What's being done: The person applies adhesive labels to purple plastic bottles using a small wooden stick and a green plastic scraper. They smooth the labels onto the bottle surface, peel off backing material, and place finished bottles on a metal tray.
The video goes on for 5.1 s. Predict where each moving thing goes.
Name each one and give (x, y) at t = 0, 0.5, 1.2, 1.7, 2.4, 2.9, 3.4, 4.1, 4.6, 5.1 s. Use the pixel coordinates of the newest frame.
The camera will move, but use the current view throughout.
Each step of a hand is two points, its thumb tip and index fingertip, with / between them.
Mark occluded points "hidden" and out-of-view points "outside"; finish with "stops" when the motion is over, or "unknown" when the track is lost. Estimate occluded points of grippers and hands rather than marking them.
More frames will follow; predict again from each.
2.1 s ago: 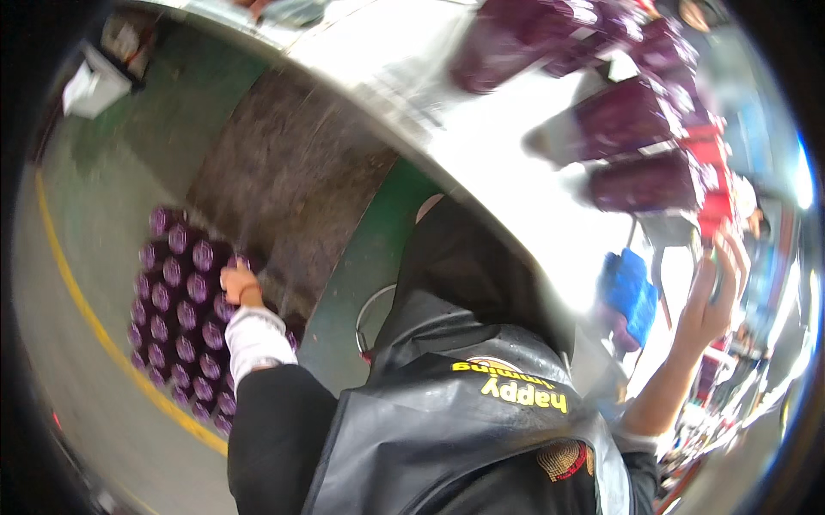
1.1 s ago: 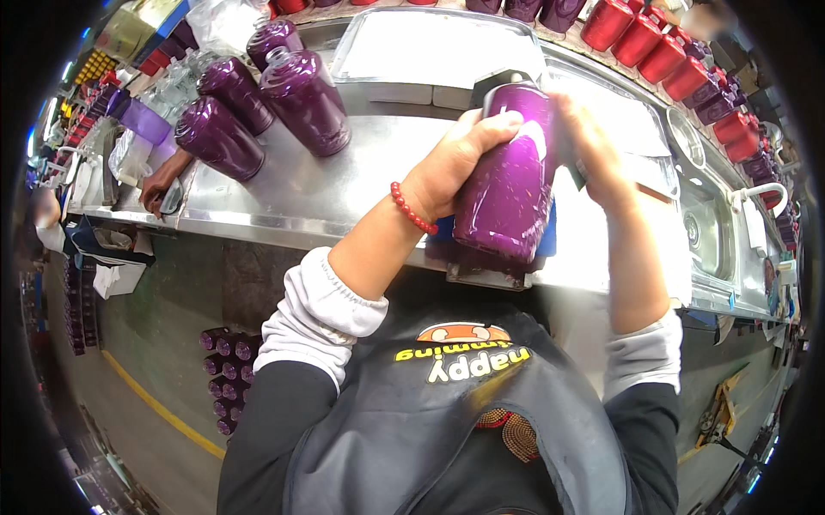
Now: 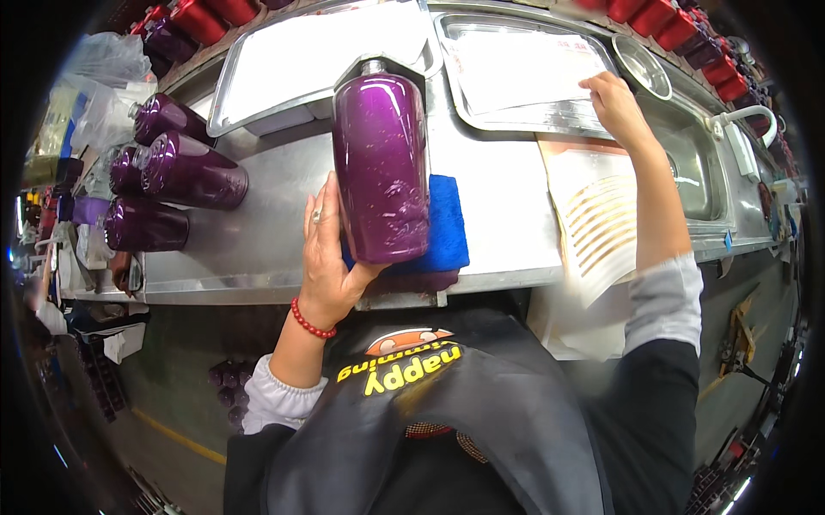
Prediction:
purple bottle: (382, 167) (392, 182) (400, 182) (398, 174) stops
gold character label: hidden hidden hidden (479, 11) (432, 86) (396, 147) stops
left hand: (396, 256)/(328, 173) (399, 262)/(336, 181) (399, 256)/(336, 179) (398, 260)/(339, 180) (411, 265)/(336, 166) (358, 150)/(347, 115) (363, 150)/(353, 116) (370, 154)/(353, 115) stops
right hand: (597, 94)/(585, 86) (475, 50)/(457, 39) (502, 37)/(507, 35) (488, 1)/outside (455, 51)/(471, 42) (397, 108)/(414, 98) (391, 111)/(408, 98) (417, 159)/(395, 115) stops

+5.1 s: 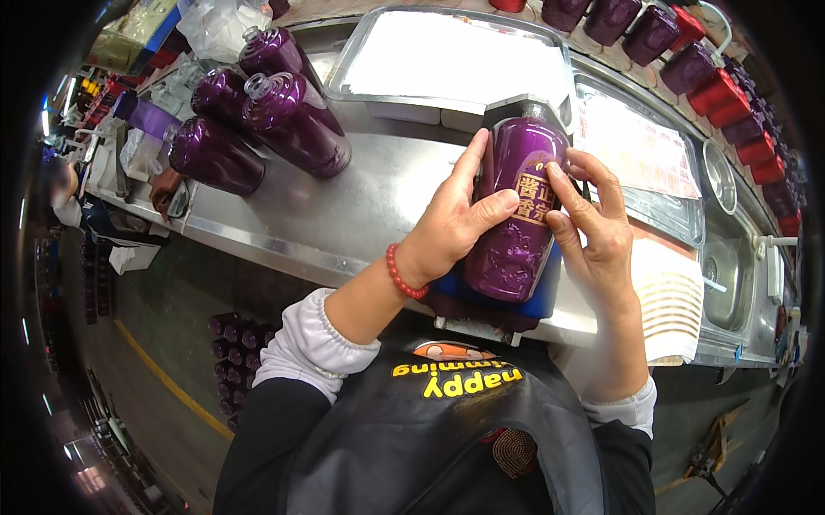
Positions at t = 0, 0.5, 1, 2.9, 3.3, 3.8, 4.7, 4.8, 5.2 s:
green plastic scraper: hidden (582, 174) (549, 258) hidden hidden hidden (566, 38) (578, 35) (727, 189)
white backing paper sheet: (451, 62) (451, 62) (451, 62) (461, 69) (450, 65) (449, 58) (467, 2) outside (700, 120)
left hand: (512, 193)/(488, 140) (516, 204)/(483, 138) (512, 220)/(525, 135) (481, 240)/(479, 185) (483, 240)/(481, 184) (489, 240)/(483, 183) (479, 236)/(474, 180) (474, 229)/(468, 170) (476, 232)/(472, 176)
right hand: (544, 212)/(547, 169) (565, 181)/(565, 128) (543, 269)/(549, 243) (556, 68)/(561, 60) (539, 28)/(544, 29) (456, 63)/(494, 58) outside outside (747, 164)/(735, 141)

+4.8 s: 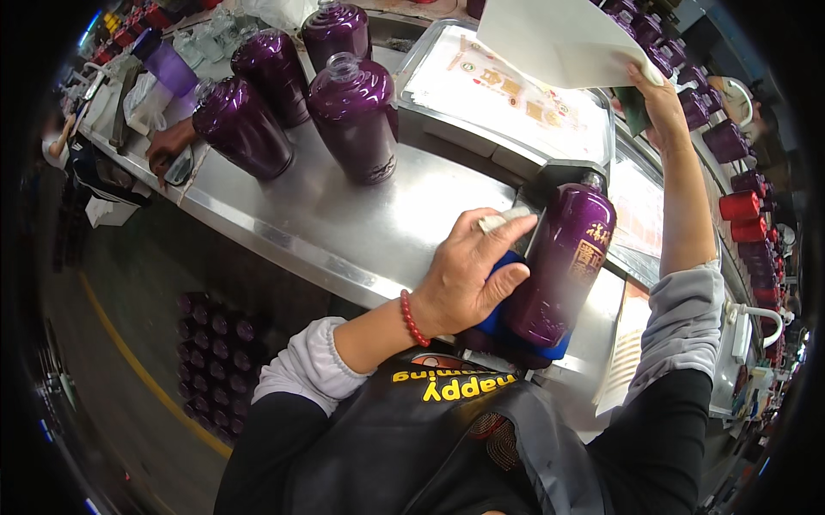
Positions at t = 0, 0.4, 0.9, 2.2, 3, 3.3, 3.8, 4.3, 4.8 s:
purple bottle: (562, 263) (562, 261) (549, 246) (545, 246) (563, 264) (558, 255) (563, 264) stops
gold character label: (588, 257) (573, 249) (558, 223) (550, 229) (565, 241) (542, 226) hidden hidden hidden
green plastic scraper: (632, 108) (718, 267) (578, 463) hidden hidden hidden hidden hidden hidden
white backing paper sheet: (561, 39) (713, 210) (629, 432) hidden hidden hidden hidden hidden hidden
thin gold label strip: hidden hidden hidden hidden (595, 359) (570, 348) (554, 345) (543, 336) (542, 332)
left hand: (529, 278)/(529, 220) (527, 280)/(528, 225) (514, 272)/(514, 209) (499, 276)/(501, 220) (530, 327)/(534, 257) (518, 320)/(512, 247) (525, 329)/(532, 261) (526, 329)/(518, 321) (523, 325)/(513, 320)
right hand: (625, 63)/(616, 59) (740, 251)/(735, 228) (604, 455)/(598, 451) (606, 393)/(612, 386) (605, 365)/(611, 367) (586, 353)/(595, 356) (571, 352)/(581, 352) (550, 342)/(565, 341) (550, 337)/(566, 336)

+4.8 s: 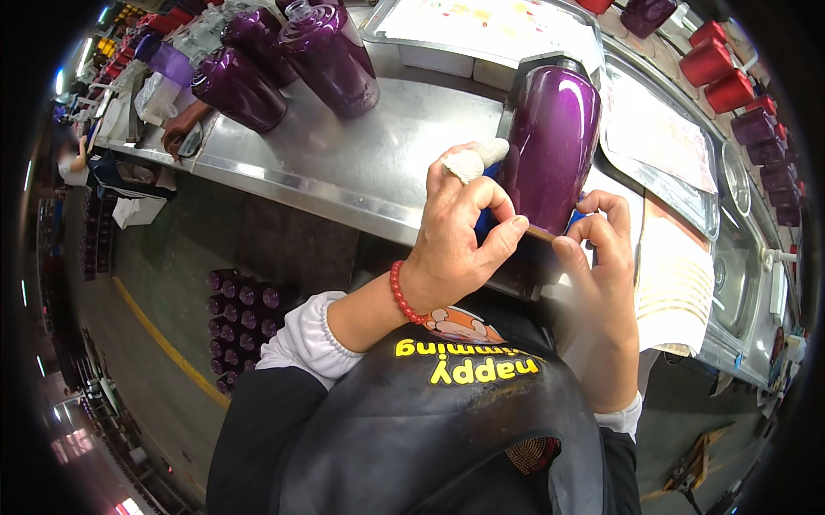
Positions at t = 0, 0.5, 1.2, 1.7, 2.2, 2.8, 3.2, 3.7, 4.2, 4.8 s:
left hand: (515, 225)/(501, 218) (517, 224)/(501, 215) (524, 221)/(500, 187) (532, 223)/(502, 183) (515, 203)/(500, 184) (517, 206)/(499, 183) (521, 220)/(495, 180) (529, 224)/(495, 179) stops
right hand: (552, 242)/(572, 243) (554, 239)/(573, 242) (552, 240)/(571, 242) (558, 239)/(574, 246) (564, 246)/(580, 253) (568, 245)/(583, 256) (563, 244)/(578, 255) (558, 238)/(575, 245) stops

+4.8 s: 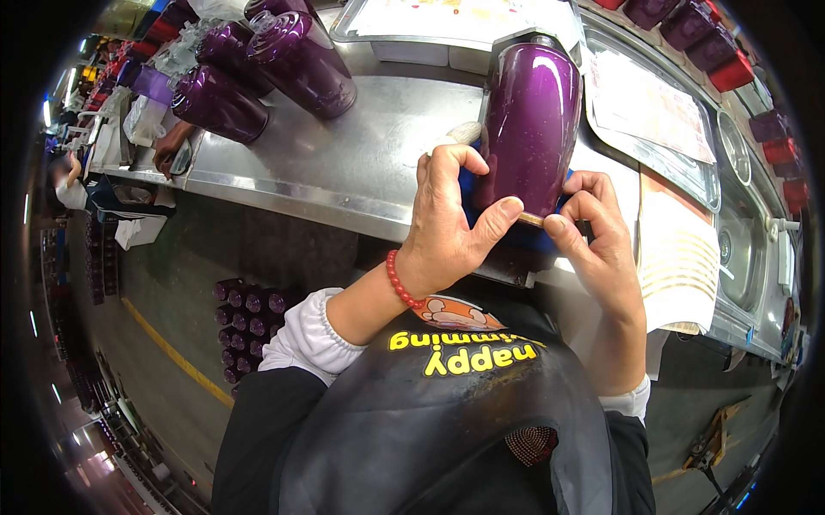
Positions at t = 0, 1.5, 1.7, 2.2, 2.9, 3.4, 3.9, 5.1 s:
thin gold label strip: (531, 219) (526, 219) (537, 223) (547, 225) (540, 221) (546, 222) (552, 223) (545, 223)
left hand: (514, 206)/(477, 167) (483, 227)/(502, 230) (479, 241)/(495, 247) (494, 232)/(517, 234) (491, 227)/(516, 220) (499, 236)/(523, 228) (510, 235)/(528, 230) (487, 226)/(519, 224)
right hand: (544, 224)/(564, 229) (543, 241)/(565, 234) (558, 241)/(578, 238) (567, 237)/(580, 237) (567, 234)/(580, 237) (565, 231)/(578, 234) (564, 237)/(580, 239) (570, 243)/(586, 244)

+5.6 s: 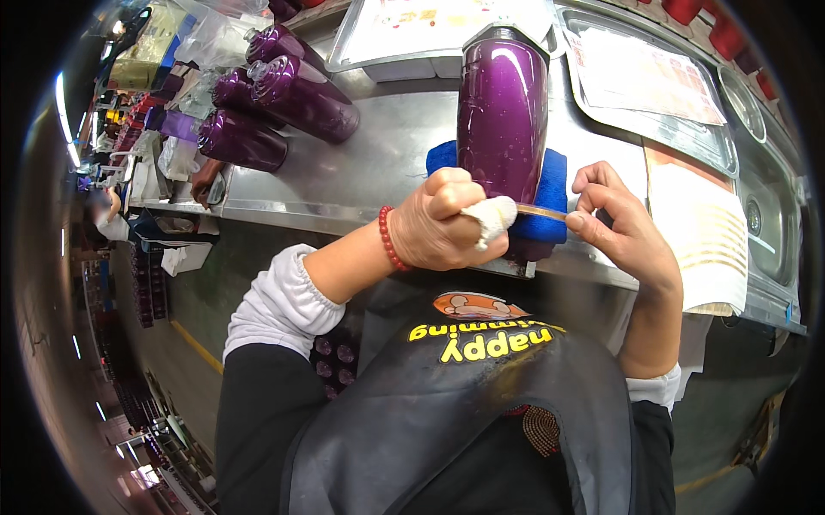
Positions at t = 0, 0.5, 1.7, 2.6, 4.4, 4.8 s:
gold character label: hidden hidden (532, 108) (518, 105) (473, 102) (474, 103)
thin gold label strip: (540, 211) (541, 212) (524, 207) hidden (521, 208) (510, 207)
left hand: (493, 231)/(503, 220) (496, 227)/(511, 219) (487, 224)/(502, 214) (515, 238)/(540, 228) (512, 197)/(463, 108) (489, 192)/(464, 105)
right hand: (568, 224)/(588, 227) (562, 219)/(583, 222) (548, 212)/(570, 212) (553, 203)/(567, 202) (532, 221)/(548, 206) (535, 220)/(549, 206)

